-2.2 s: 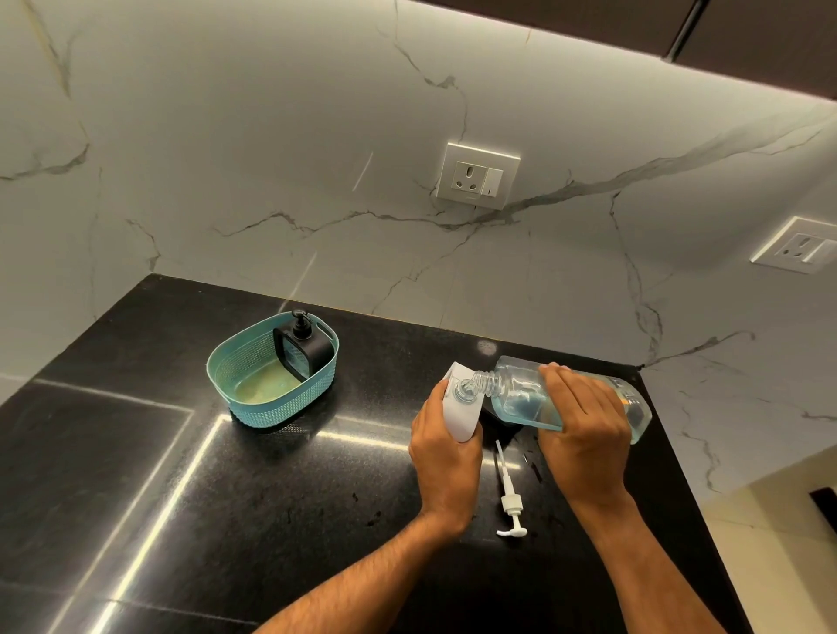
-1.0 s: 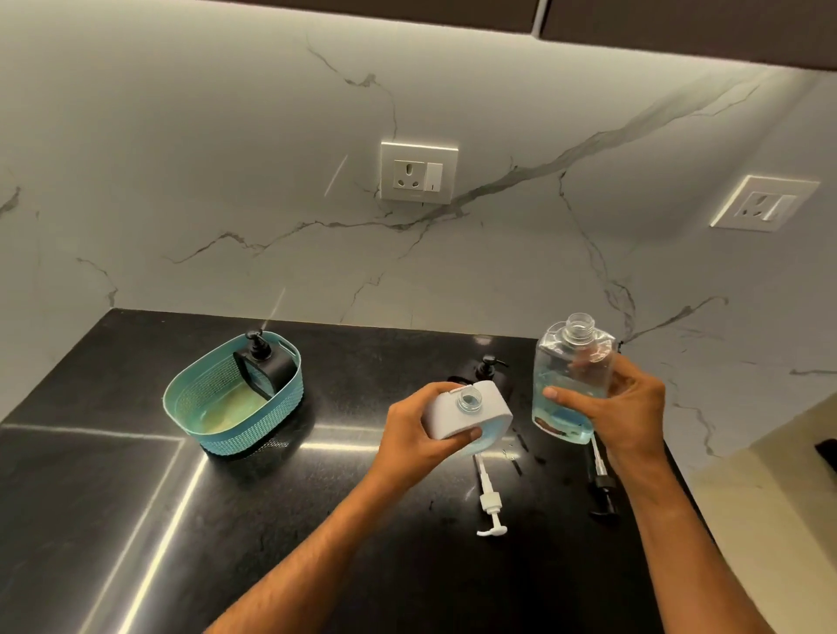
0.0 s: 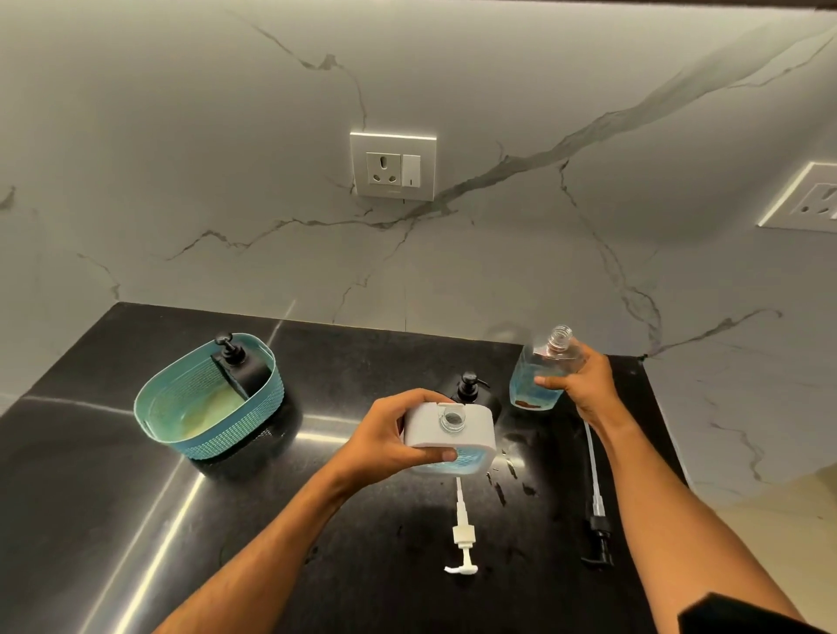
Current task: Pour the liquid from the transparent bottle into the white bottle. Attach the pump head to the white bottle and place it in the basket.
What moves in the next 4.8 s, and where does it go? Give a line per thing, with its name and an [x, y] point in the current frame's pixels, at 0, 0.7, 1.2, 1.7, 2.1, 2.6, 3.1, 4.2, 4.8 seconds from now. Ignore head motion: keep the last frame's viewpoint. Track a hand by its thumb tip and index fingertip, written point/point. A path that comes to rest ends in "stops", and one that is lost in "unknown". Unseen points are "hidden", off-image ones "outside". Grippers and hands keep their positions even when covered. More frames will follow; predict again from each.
white dispenser bottle: [450, 438] [445, 433] [427, 448] [401, 471] [392, 473] [389, 475] [386, 486] [392, 484] [387, 479]
white pump head: [463, 535] [463, 535] [463, 535] [466, 531] [481, 454] [429, 455] [408, 464] [409, 461] [407, 456]
left hand: [451, 448]/[450, 402] [445, 441]/[444, 396] [428, 464]/[428, 415] [401, 488]/[404, 437] [392, 489]/[396, 439] [393, 490]/[394, 439] [405, 506]/[407, 449] [405, 503]/[406, 445] [406, 496]/[404, 440]
right hand: [536, 385]/[546, 348] [546, 380]/[578, 341] [480, 487]/[483, 489] [457, 539]/[468, 529] [466, 464]/[486, 447] [403, 482]/[434, 435] [383, 488]/[404, 451] [392, 488]/[436, 415] [382, 485]/[415, 430]

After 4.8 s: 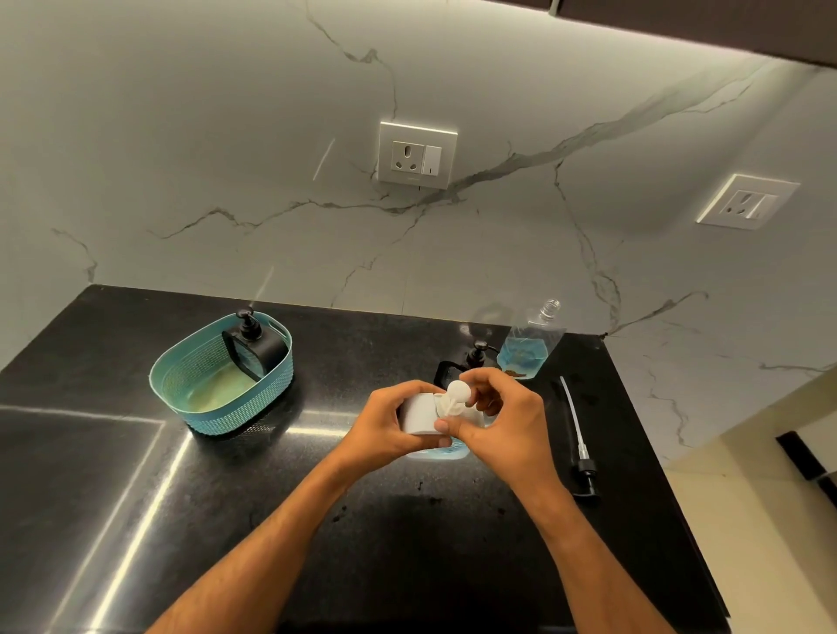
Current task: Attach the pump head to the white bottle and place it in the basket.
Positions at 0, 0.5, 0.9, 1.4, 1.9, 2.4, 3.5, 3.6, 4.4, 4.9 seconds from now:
white dispenser bottle: [433, 424] [433, 418] [435, 412] [438, 412] [432, 412] [380, 405] [228, 360] [231, 363] stops
white pump head: [452, 400] [455, 393] [457, 386] [455, 386] [448, 387] [391, 375] [215, 337] [220, 341] [227, 343] [228, 340]
left hand: [451, 436]/[445, 389] [452, 429]/[447, 380] [452, 422]/[447, 377] [449, 422]/[446, 377] [444, 421]/[440, 374] [378, 409]/[379, 363] [201, 364]/[216, 326] [203, 366]/[224, 333] [192, 363]/[206, 352] [203, 361]/[209, 340]
right hand: [435, 424]/[460, 377] [438, 417]/[457, 375] [439, 411]/[454, 374] [446, 403]/[464, 355] [437, 401]/[456, 370] [401, 426]/[400, 369] [213, 378]/[234, 346] [217, 382]/[238, 352] [221, 387]/[247, 350] [215, 384]/[248, 347]

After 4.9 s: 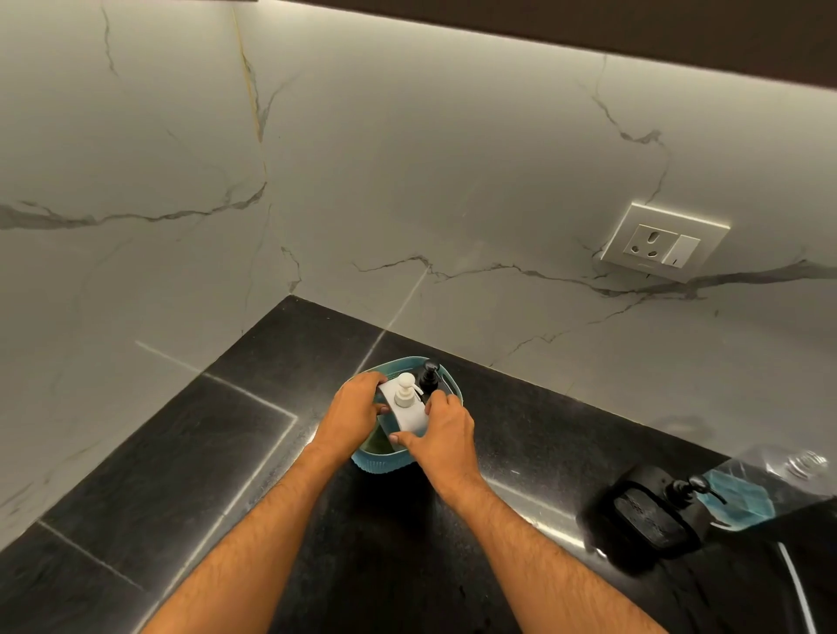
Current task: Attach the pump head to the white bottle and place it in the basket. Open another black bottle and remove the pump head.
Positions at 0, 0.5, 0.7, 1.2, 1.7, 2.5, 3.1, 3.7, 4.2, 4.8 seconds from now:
black dispenser bottle: [657, 511] [657, 511] [657, 511] [657, 511] [657, 511] [664, 523] [655, 559] [633, 545] [642, 545] [650, 552]
black pump head: [688, 490] [688, 490] [688, 490] [688, 490] [688, 490] [665, 504] [700, 546] [674, 542] [684, 533] [695, 533]
left hand: [377, 401]/[386, 382] [384, 410]/[378, 382] [388, 415]/[387, 387] [559, 461]/[555, 416] [660, 511]/[642, 449] [664, 542]/[652, 495] [687, 590]/[665, 542] [669, 580]/[644, 525] [685, 584]/[650, 525] [683, 586]/[655, 525]
right hand: [389, 433]/[424, 402] [399, 432]/[422, 415] [421, 435]/[438, 422] [574, 474]/[596, 457] [694, 550]/[741, 524] [673, 548]/[692, 504] [663, 535]/[703, 542] [659, 561]/[652, 467] [657, 532]/[668, 492] [687, 542]/[676, 508]

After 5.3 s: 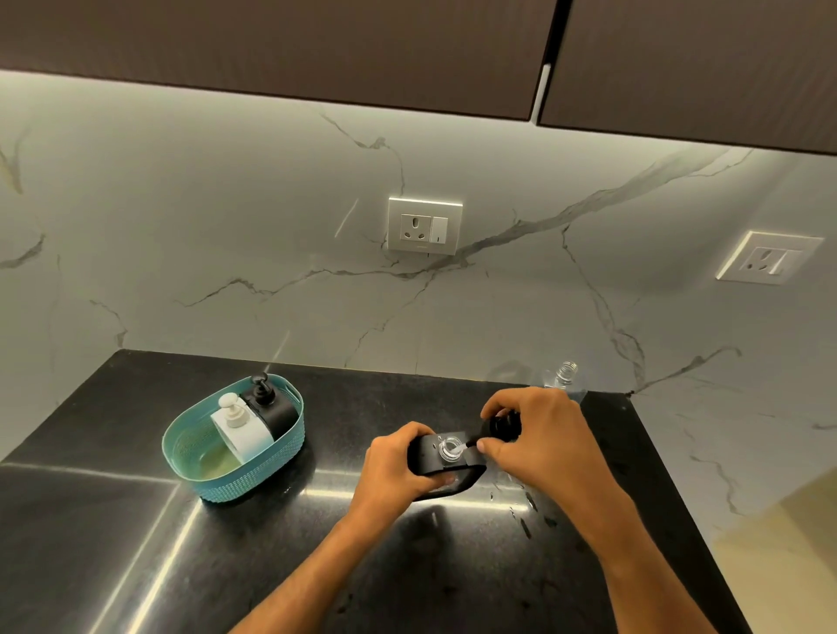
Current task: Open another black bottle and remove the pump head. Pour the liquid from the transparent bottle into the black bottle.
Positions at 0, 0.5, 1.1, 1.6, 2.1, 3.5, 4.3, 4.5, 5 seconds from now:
transparent bottle: [561, 383] [561, 383] [561, 383] [561, 383] [561, 383] [561, 383] [567, 406] [563, 409] [517, 440]
black dispenser bottle: [446, 464] [440, 462] [436, 469] [439, 474] [443, 471] [479, 438] [465, 430] [444, 430] [433, 456]
black pump head: [502, 427] [530, 437] [505, 514] [501, 529] [502, 529] [505, 537] stops
left hand: [453, 481]/[437, 442] [445, 478]/[428, 440] [440, 485]/[425, 447] [442, 488]/[428, 449] [446, 485]/[432, 444] [484, 452]/[469, 415] [480, 444]/[453, 421] [465, 441]/[432, 425] [459, 466]/[423, 431]
right hand: [476, 439]/[479, 414] [509, 448]/[524, 423] [489, 526]/[505, 516] [479, 541]/[500, 520] [479, 538]/[502, 517] [545, 429]/[579, 390] [537, 427]/[560, 402] [531, 427]/[555, 402] [501, 454]/[528, 416]

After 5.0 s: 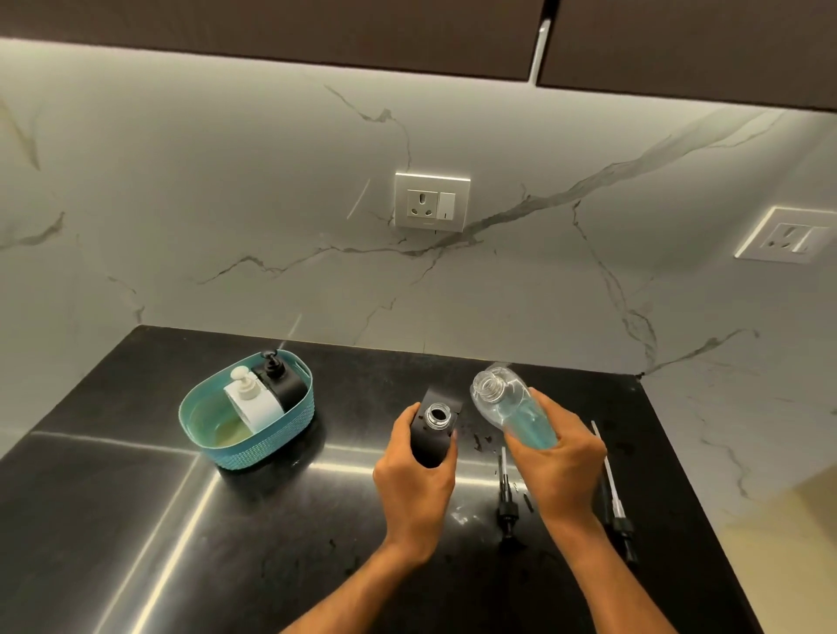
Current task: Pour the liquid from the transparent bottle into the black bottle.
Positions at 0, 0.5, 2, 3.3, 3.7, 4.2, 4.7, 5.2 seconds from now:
transparent bottle: [515, 412] [499, 429] [522, 426] [526, 419] [525, 418] [524, 413] stops
black dispenser bottle: [435, 429] [413, 434] [415, 435] [417, 431] stops
left hand: [460, 439]/[426, 405] [445, 445]/[404, 407] [444, 448]/[396, 408] [446, 446]/[397, 405] [445, 446]/[397, 406] [444, 442]/[397, 403] stops
right hand: [503, 428]/[530, 392] [488, 453]/[510, 406] [493, 456]/[506, 402] [504, 450]/[507, 395] [506, 451]/[506, 395] [502, 447]/[504, 392] [502, 442]/[504, 390] [499, 440]/[502, 386]

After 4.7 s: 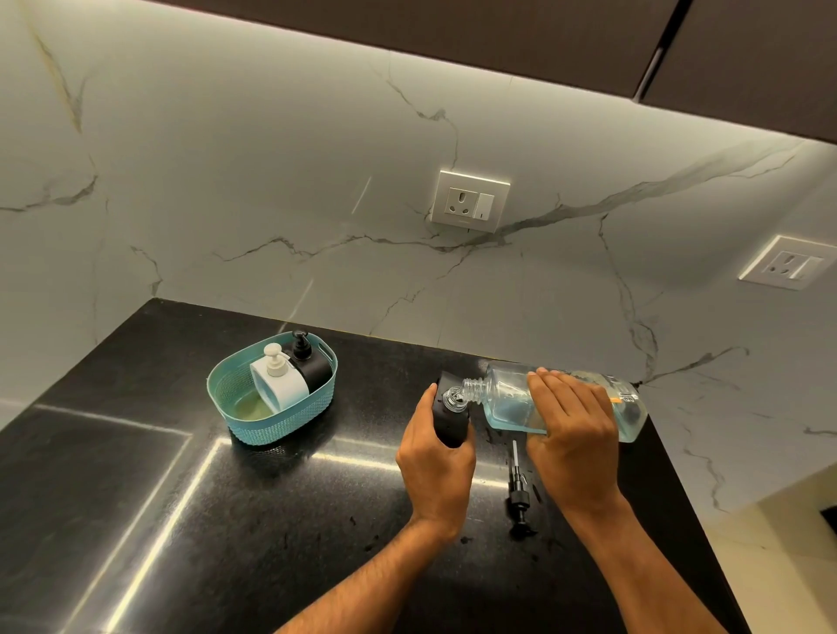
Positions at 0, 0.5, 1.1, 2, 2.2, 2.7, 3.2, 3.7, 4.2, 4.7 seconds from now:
transparent bottle: [555, 401] [554, 399] [555, 398] [555, 397] [554, 397] [554, 397] [553, 397] [555, 396] [554, 400] [529, 397]
left hand: [478, 425]/[435, 386] [475, 423]/[432, 385] [476, 422]/[433, 383] [477, 422]/[435, 383] [478, 421]/[435, 383] [475, 422]/[433, 383] [475, 423]/[434, 384] [475, 422]/[433, 383] [477, 421]/[436, 382] [477, 408]/[447, 370]

